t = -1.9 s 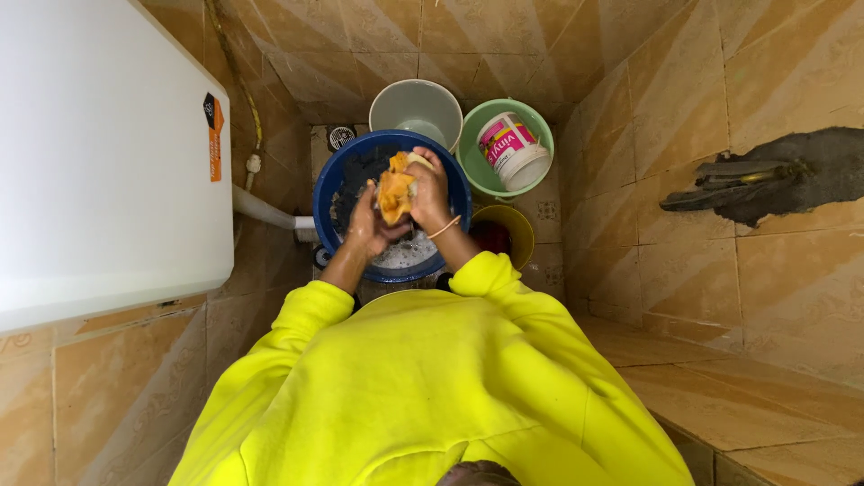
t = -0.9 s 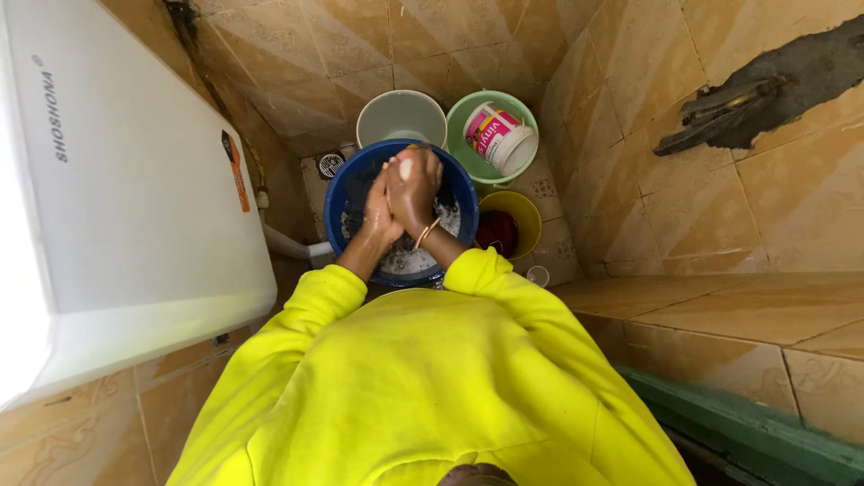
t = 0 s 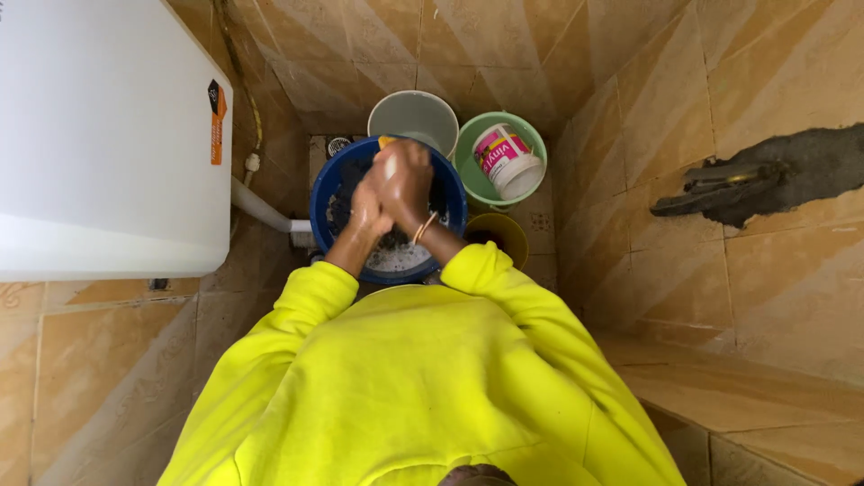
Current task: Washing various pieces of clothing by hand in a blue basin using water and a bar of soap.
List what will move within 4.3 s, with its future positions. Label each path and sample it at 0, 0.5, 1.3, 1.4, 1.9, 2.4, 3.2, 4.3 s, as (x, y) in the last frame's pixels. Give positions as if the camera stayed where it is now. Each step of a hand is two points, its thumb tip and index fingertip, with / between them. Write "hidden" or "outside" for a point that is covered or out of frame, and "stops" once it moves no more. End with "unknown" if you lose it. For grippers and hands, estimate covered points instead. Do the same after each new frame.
orange cloth: (386, 143) (398, 163) (416, 196) (418, 200) (425, 182) (427, 168) (405, 195) (399, 193)
beige bar of soap: (390, 166) (398, 165) (445, 152) (451, 150) (481, 141) (510, 155) (451, 200) (427, 220)
left hand: (372, 172)/(392, 164) (377, 170)/(396, 166) (406, 170)/(414, 165) (405, 172)/(411, 169) (402, 187)/(396, 192) (358, 188)/(364, 189) (398, 165)/(417, 161) (397, 187)/(389, 154)
right hand: (375, 165)/(382, 153) (383, 159)/(393, 150) (429, 155)/(411, 169) (421, 169)/(415, 169) (459, 149)/(461, 140) (508, 125)/(514, 115) (445, 174)/(438, 172) (412, 236)/(410, 223)

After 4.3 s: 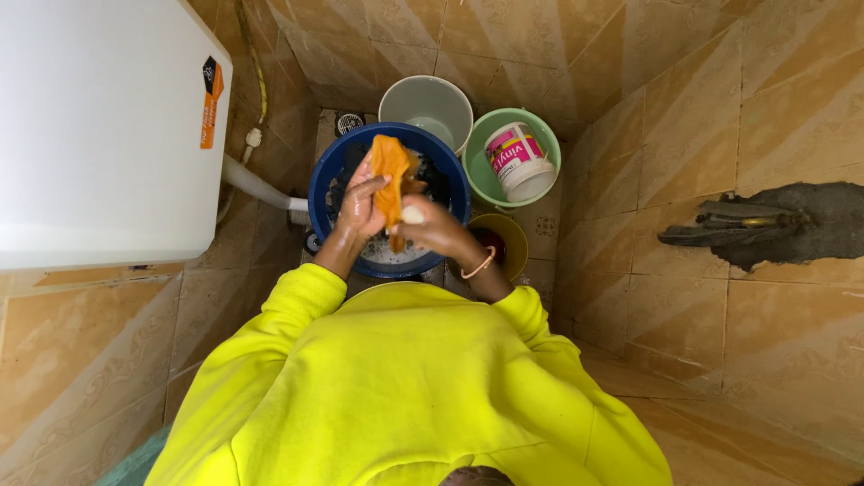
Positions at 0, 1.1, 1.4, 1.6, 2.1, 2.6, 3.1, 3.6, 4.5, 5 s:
orange cloth: (389, 182) (396, 162) (393, 194) (390, 149) (382, 179) (375, 203) (405, 213) (395, 245) (414, 202) (405, 206)
beige bar of soap: (413, 215) (369, 200) (398, 142) (378, 183) (398, 154) (417, 198) hidden hidden hidden hidden
left hand: (387, 176)/(384, 141) (356, 163)/(393, 147) (388, 169)/(408, 155) (351, 155)/(387, 137) (387, 174)/(402, 167) (351, 182)/(366, 191) (389, 181)/(397, 194) (389, 187)/(401, 189) (396, 157)/(406, 179) (391, 166)/(395, 181)
right hand: (396, 229)/(396, 215) (357, 197)/(373, 174) (374, 138)/(402, 124) (368, 175)/(391, 158) (368, 149)/(398, 137) (426, 186)/(428, 191) (422, 159)/(415, 185) (389, 162)/(383, 155) (420, 166)/(416, 172) (374, 198)/(371, 194)

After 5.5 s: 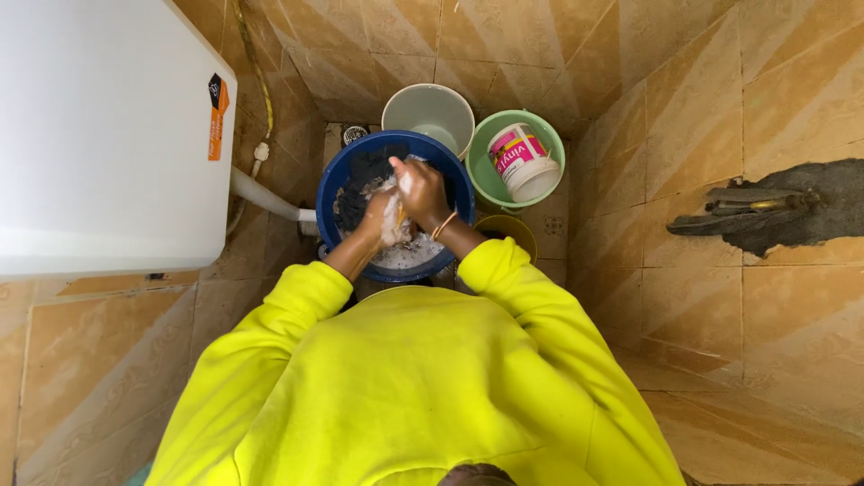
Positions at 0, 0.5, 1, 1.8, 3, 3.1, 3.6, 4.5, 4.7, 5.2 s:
left hand: (399, 188)/(408, 197) (392, 184)/(402, 192) (398, 189)/(410, 193) (393, 171)/(405, 179) (398, 187)/(405, 194) (403, 185)/(412, 194) (401, 175)/(411, 185) (410, 182)/(418, 197) (382, 162)/(396, 174) (397, 182)/(406, 184)
right hand: (396, 167)/(397, 174) (371, 198)/(364, 191) (414, 154)/(415, 177) (420, 156)/(416, 159) (395, 181)/(393, 180) (411, 162)/(412, 180) (415, 171)/(409, 173) (419, 151)/(415, 178) (441, 148)/(428, 168) (387, 181)/(388, 178)

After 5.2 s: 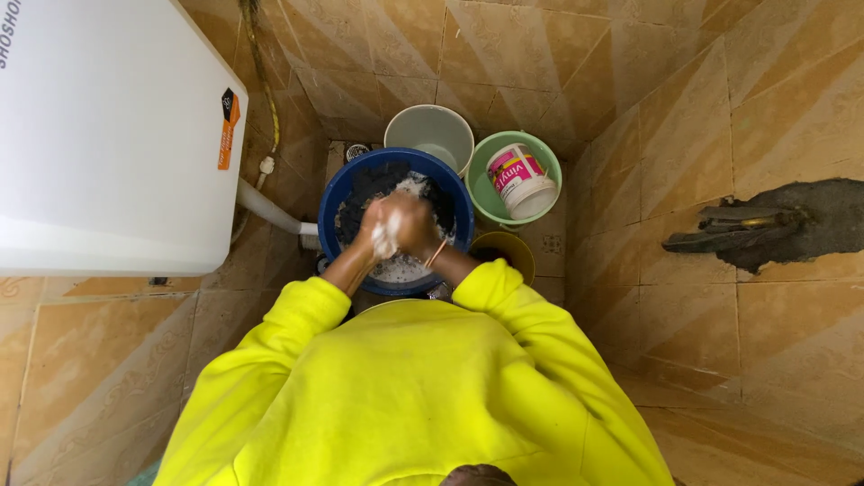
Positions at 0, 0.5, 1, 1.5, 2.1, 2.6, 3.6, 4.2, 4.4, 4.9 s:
orange cloth: (403, 218) (402, 219) (402, 218) (397, 210) (392, 203) (387, 196) hidden (386, 188) (389, 200) (374, 227)
left hand: (396, 197)/(404, 199) (396, 192)/(405, 198) (393, 195)/(406, 202) (392, 183)/(406, 193) (384, 189)/(391, 187) (378, 182)/(391, 177) (391, 197)/(403, 208) (386, 194)/(398, 198) (392, 190)/(405, 197) (379, 179)/(396, 189)
right hand: (387, 195)/(387, 192) (411, 186)/(405, 202) (363, 212)/(365, 218) (409, 175)/(397, 186) (358, 225)/(362, 215) (363, 223)/(372, 213) (400, 198)/(396, 188) (362, 210)/(361, 201) (391, 187)/(398, 176) (373, 214)/(378, 191)

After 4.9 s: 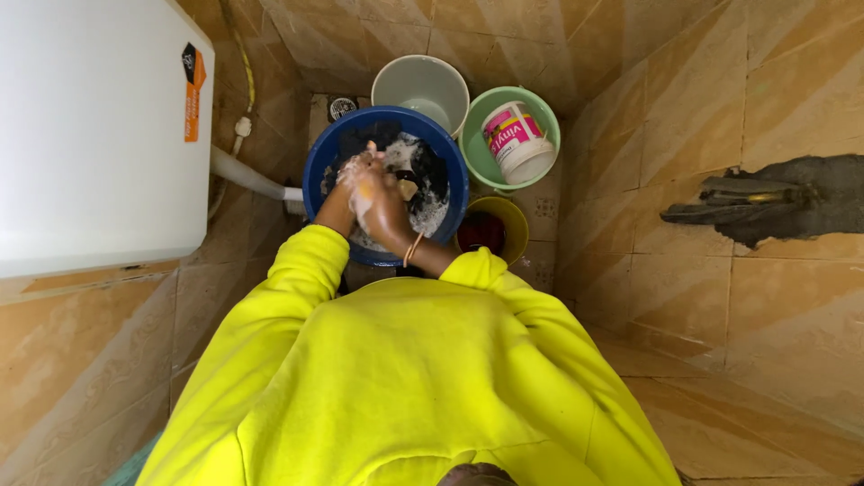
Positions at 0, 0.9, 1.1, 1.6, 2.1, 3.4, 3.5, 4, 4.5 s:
orange cloth: (366, 192) (394, 188) (400, 188) (414, 202) (403, 207) (408, 198) (412, 204) (376, 218) (381, 214)
left hand: (370, 140)/(389, 150) (389, 164)/(402, 168) (381, 169)/(388, 180) (356, 208)/(360, 217) (356, 232)/(360, 233) (371, 205)/(375, 209) (368, 206)/(370, 209) (366, 208)/(374, 224) (373, 205)/(380, 215)
right hand: (365, 178)/(370, 154) (395, 171)/(394, 154) (423, 153)/(431, 154) (454, 192)/(454, 191) (426, 220)/(423, 209) (433, 198)/(436, 187) (437, 204)/(438, 194) (371, 228)/(368, 214) (391, 206)/(397, 206)

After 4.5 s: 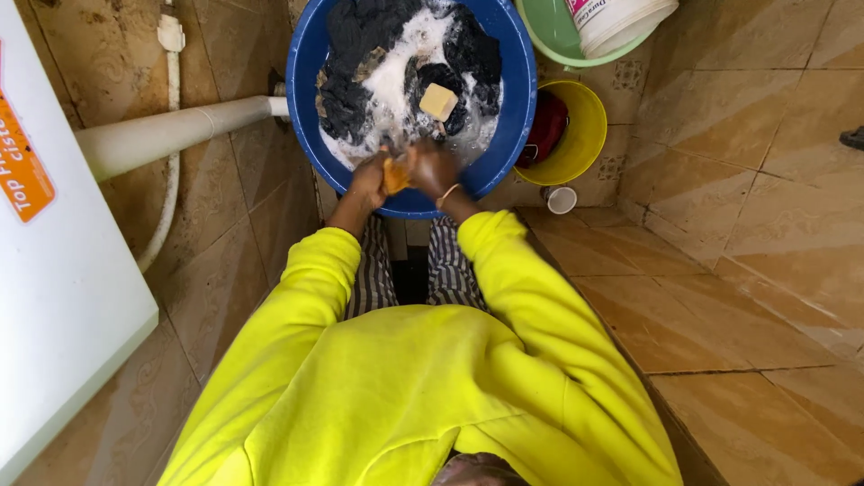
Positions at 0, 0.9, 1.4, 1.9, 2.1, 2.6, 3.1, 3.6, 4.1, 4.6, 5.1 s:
orange cloth: (394, 175) (377, 220) (420, 198) (382, 234) (370, 224) (364, 172) (388, 241) (395, 254) (375, 207) (381, 206) (387, 206)
left hand: (383, 150)/(394, 160) (366, 151)/(378, 154) (392, 149)/(407, 148) (388, 220)/(430, 187) (401, 214)/(422, 174) (386, 139)/(385, 171) (316, 137)/(354, 189) (385, 159)/(378, 215) (365, 149)/(375, 189) (351, 126)/(367, 146) (374, 136)/(377, 138)
right hand: (407, 149)/(415, 146) (376, 238)/(364, 223) (438, 147)/(400, 156) (371, 220)/(377, 216) (375, 219)/(372, 221) (373, 203)/(372, 201) (378, 199)/(394, 188) (377, 233)/(375, 233) (368, 218)/(364, 211) (381, 195)/(391, 191) (391, 216)/(396, 191)

